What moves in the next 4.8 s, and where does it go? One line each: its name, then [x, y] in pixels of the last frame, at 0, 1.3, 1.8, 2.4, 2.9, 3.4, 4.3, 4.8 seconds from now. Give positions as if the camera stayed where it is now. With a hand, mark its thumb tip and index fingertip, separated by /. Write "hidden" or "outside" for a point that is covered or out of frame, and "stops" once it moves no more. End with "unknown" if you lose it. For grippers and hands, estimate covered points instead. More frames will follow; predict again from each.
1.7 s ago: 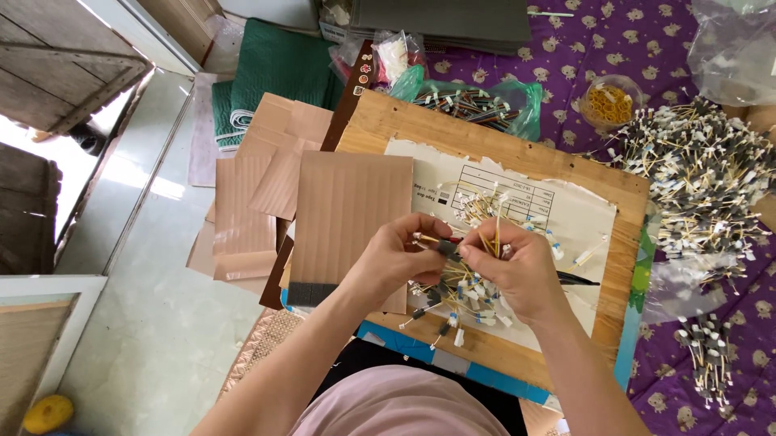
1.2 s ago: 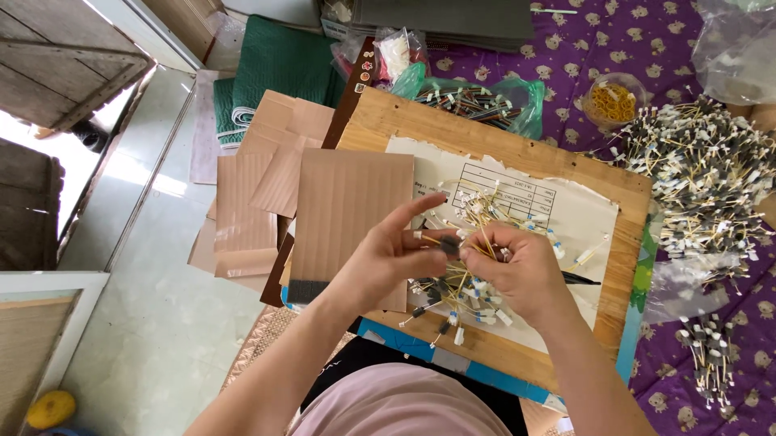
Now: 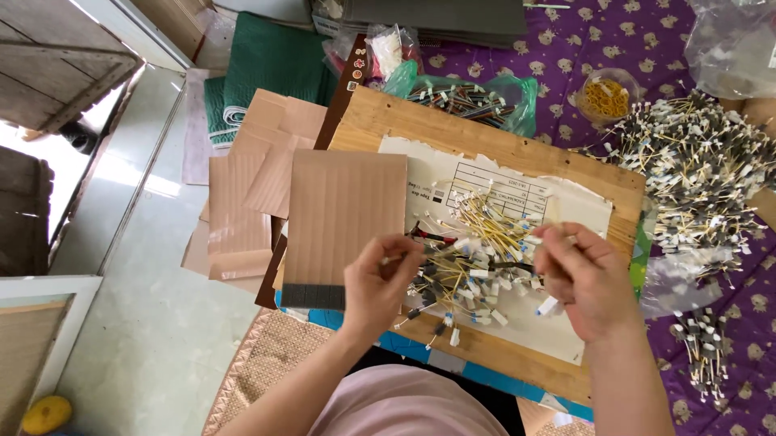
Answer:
yellow wire with white connectors: [554, 242] [440, 238] [436, 242] [437, 244] [431, 247] [435, 251] [418, 267] hidden
yellow wire with white connectors: [555, 236] [461, 225] [459, 226] [462, 229] [468, 235] [471, 247] [450, 233] [432, 235]
small dark gray foam piece: hidden [333, 305] [426, 249] [432, 248] [434, 231] [436, 251] [417, 268] hidden
left hand: [421, 255]/[415, 248] [355, 331]/[341, 318] [421, 260]/[411, 258] [430, 238]/[423, 251] [387, 210]/[433, 232] [410, 231]/[429, 221] [438, 275]/[431, 257] [347, 320]/[356, 305]
right hand: [542, 238]/[526, 237] [443, 246]/[450, 236] [441, 245]/[449, 233] [441, 245]/[450, 235] [446, 251]/[450, 246] [451, 266]/[453, 261] [446, 238]/[440, 228] [434, 248]/[425, 233]

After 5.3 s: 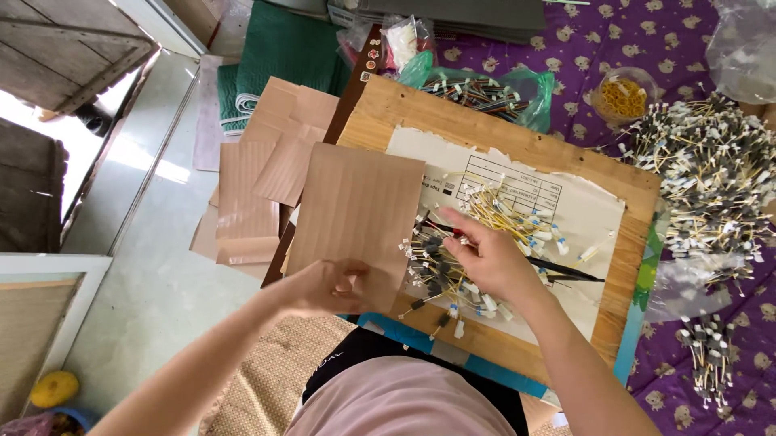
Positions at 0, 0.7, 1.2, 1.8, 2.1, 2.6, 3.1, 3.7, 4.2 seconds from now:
yellow wire with white connectors: [444, 226] [449, 231] [450, 233] [452, 254] [452, 254] [458, 271] hidden hidden hidden
yellow wire with white connectors: hidden hidden hidden [503, 273] [496, 288] [512, 270] [458, 223] [452, 229] [451, 225]
small dark gray foam piece: [347, 286] [442, 236] [447, 239] [454, 256] [454, 254] hidden hidden hidden hidden
left hand: [363, 309]/[335, 310] [439, 246]/[433, 242] [444, 230]/[433, 238] [456, 268]/[457, 236] [429, 233]/[447, 226] [455, 273]/[452, 245] [453, 237]/[454, 226] [346, 304]/[351, 294] [354, 317]/[327, 322]
right hand: [452, 245]/[441, 213] [455, 240]/[445, 226] [457, 237]/[456, 226] [466, 265]/[470, 270] [466, 272]/[464, 273] [484, 260]/[468, 262] [452, 255]/[443, 224] [453, 240]/[452, 227] [455, 245]/[454, 232]

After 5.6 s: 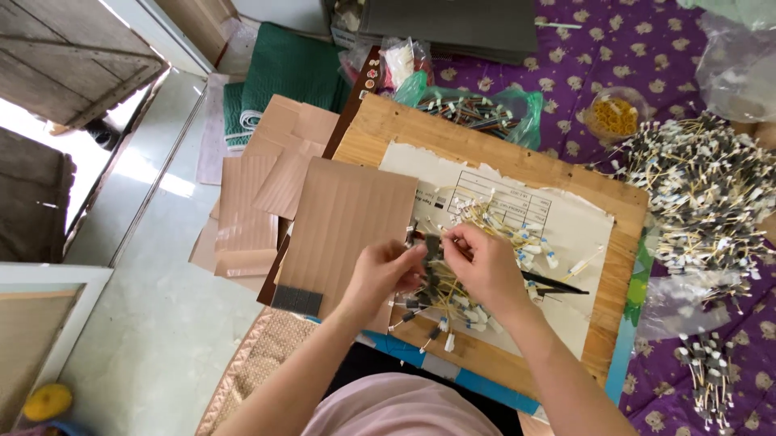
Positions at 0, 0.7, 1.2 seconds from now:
yellow wire with white connectors: [438, 240] [432, 257] [436, 270]
small dark gray foam piece: [432, 247] [430, 255] [436, 270]
left hand: [427, 246]/[414, 256] [427, 261]/[433, 233] [431, 288]/[438, 239]
right hand: [441, 246]/[440, 244] [447, 270]/[442, 270] [450, 277]/[450, 288]

